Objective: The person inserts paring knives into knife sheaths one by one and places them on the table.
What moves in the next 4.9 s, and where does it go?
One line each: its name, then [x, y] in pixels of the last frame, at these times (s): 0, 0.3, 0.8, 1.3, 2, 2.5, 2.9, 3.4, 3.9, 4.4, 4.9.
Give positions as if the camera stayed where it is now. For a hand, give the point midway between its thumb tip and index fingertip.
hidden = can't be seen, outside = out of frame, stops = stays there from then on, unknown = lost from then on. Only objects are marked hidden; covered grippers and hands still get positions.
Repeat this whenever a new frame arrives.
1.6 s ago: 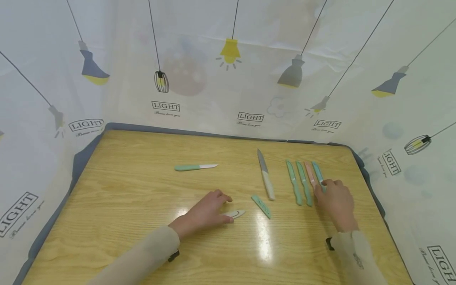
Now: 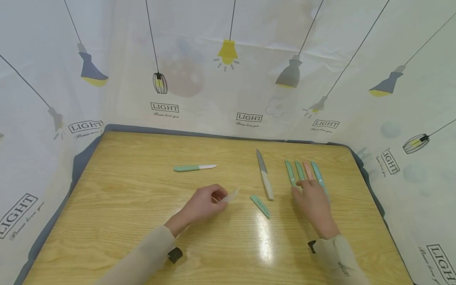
white knife sheath: [228, 198] [220, 191] [213, 186] [207, 188] [206, 189] [204, 188] [204, 186] [207, 182] [205, 180] stops
white-handled steel knife: [264, 174] [264, 174] [264, 174] [264, 174] [263, 175] [265, 172] [263, 173] [262, 177] [254, 189] [246, 202] [244, 203]
left hand: [228, 197] [224, 183] [215, 178] [209, 181] [209, 182] [208, 180] [207, 178] [209, 174] [208, 172] stops
right hand: [293, 183] [286, 183] [274, 180] [268, 179] [265, 182] [265, 180] [265, 179] [263, 184] [257, 194] [252, 205] [251, 207]

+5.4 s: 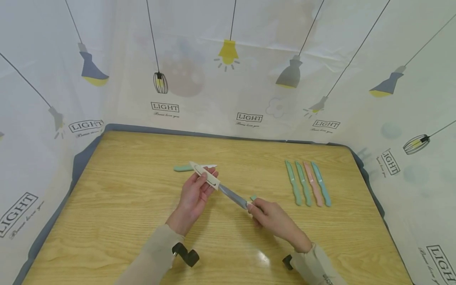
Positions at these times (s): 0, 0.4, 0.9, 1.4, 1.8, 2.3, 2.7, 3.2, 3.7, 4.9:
white knife sheath: [206, 176] [209, 177] [212, 178] [214, 178] [215, 179] [216, 180] [217, 180] stops
white-handled steel knife: [243, 203] [241, 204] [239, 204] [238, 202] [237, 199] [235, 198] [234, 197] [233, 195] stops
left hand: [208, 168] [212, 170] [214, 172] [217, 172] [219, 172] [219, 172] [220, 173] [221, 174] stops
right hand: [249, 208] [245, 208] [243, 207] [242, 205] [241, 202] [238, 201] [237, 199] [236, 197] stops

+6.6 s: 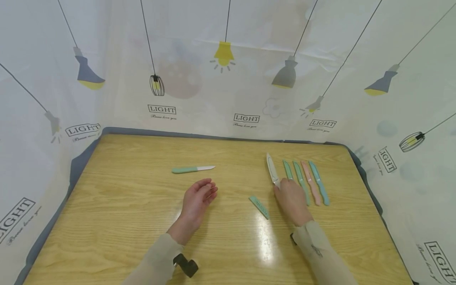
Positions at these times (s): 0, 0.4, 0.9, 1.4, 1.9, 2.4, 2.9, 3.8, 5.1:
green knife sheath: [259, 207] [259, 207] [259, 207] [259, 207] [265, 213] [266, 215] [264, 213] [211, 181] [154, 186]
left hand: [212, 180] [212, 180] [229, 181] [254, 198] [266, 204] [260, 207] [258, 204] [213, 175] [158, 176]
right hand: [277, 187] [277, 186] [279, 183] [284, 181] [287, 184] [287, 184] [287, 183] [265, 181] [198, 175]

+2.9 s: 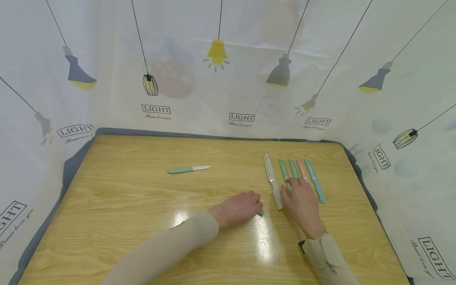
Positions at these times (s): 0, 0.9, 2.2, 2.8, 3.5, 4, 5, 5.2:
green knife sheath: [260, 212] [207, 181] [149, 187] [147, 189] [154, 190] [167, 186] [176, 185] [177, 184]
green-handled knife with white blade: [189, 169] [189, 169] [189, 169] [189, 168] [204, 177] [217, 184] [220, 187] [220, 186]
left hand: [254, 203] [208, 174] [153, 177] [150, 180] [157, 180] [170, 177] [178, 177] [180, 176]
right hand: [283, 182] [260, 180] [193, 174] [182, 171] [201, 185] [216, 193] [222, 188] [223, 187]

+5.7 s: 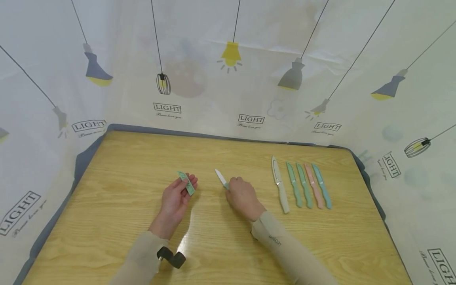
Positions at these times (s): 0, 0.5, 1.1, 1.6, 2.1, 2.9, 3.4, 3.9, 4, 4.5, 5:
green knife sheath: [187, 183] [190, 183] [198, 183] [205, 183] [209, 180] [212, 179] [213, 180] [213, 180] [214, 180] [216, 181] [220, 182]
green-handled knife with white blade: [227, 187] [235, 186] [242, 190] [242, 191] [243, 195] [237, 204] [236, 205] [234, 205] [234, 205] [233, 203] [232, 200]
left hand: [190, 175] [194, 174] [202, 175] [208, 175] [211, 172] [215, 171] [215, 171] [215, 171] [216, 171] [219, 173] [222, 174]
right hand: [231, 188] [237, 187] [244, 192] [245, 194] [242, 195] [237, 204] [235, 205] [234, 205] [234, 205] [232, 204] [232, 202]

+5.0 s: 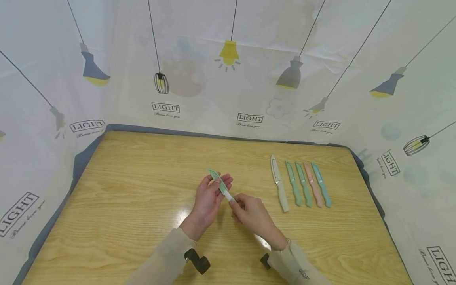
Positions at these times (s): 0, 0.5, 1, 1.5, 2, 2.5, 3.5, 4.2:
green knife sheath: [219, 181] [219, 182] [217, 180] [218, 181] [219, 182] [221, 184] [227, 184] [255, 171]
green-handled knife with white blade: [231, 199] [234, 201] [232, 199] [232, 199] [231, 197] [231, 196] [236, 197] [259, 185]
left hand: [221, 173] [222, 175] [219, 174] [220, 175] [222, 176] [223, 178] [229, 180] [221, 180]
right hand: [231, 201] [233, 201] [236, 204] [236, 204] [235, 203] [234, 203] [239, 199] [259, 188]

